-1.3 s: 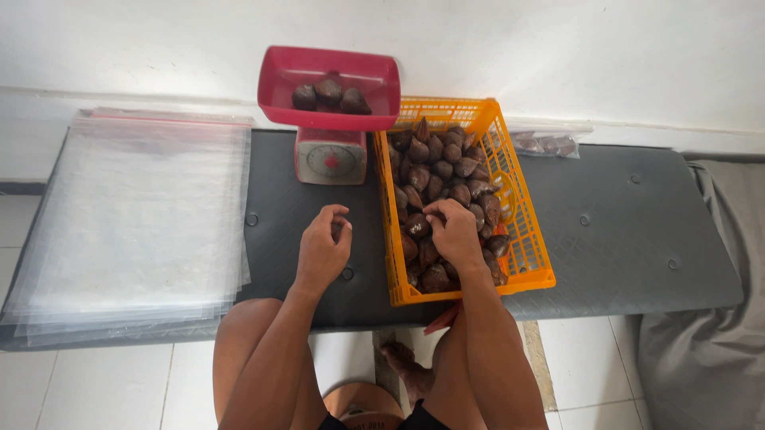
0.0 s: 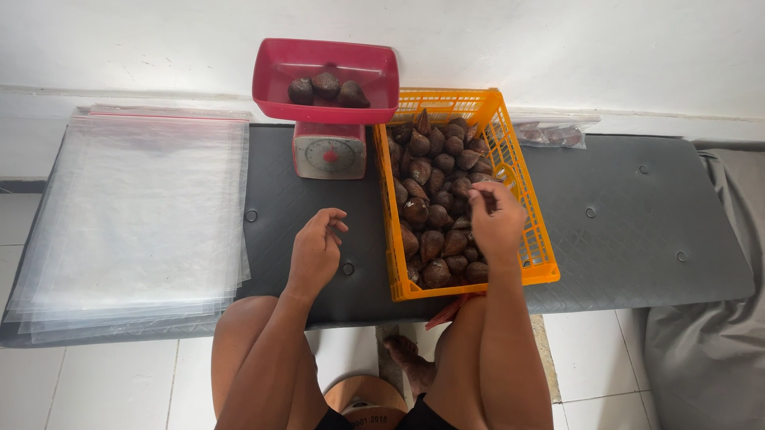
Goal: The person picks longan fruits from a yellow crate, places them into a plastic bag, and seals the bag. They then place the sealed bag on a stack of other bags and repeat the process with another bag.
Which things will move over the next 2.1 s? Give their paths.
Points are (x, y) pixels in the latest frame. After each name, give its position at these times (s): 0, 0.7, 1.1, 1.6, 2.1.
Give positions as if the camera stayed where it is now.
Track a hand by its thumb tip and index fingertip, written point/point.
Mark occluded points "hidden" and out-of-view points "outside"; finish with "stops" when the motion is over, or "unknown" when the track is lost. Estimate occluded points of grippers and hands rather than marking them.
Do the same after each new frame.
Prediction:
left hand: (327, 230)/(344, 217) (338, 233)/(350, 219) (340, 233)/(351, 220) stops
right hand: (476, 191)/(474, 189) (498, 207)/(501, 200) (488, 237)/(485, 236) (481, 247)/(479, 235) (475, 248)/(480, 231)

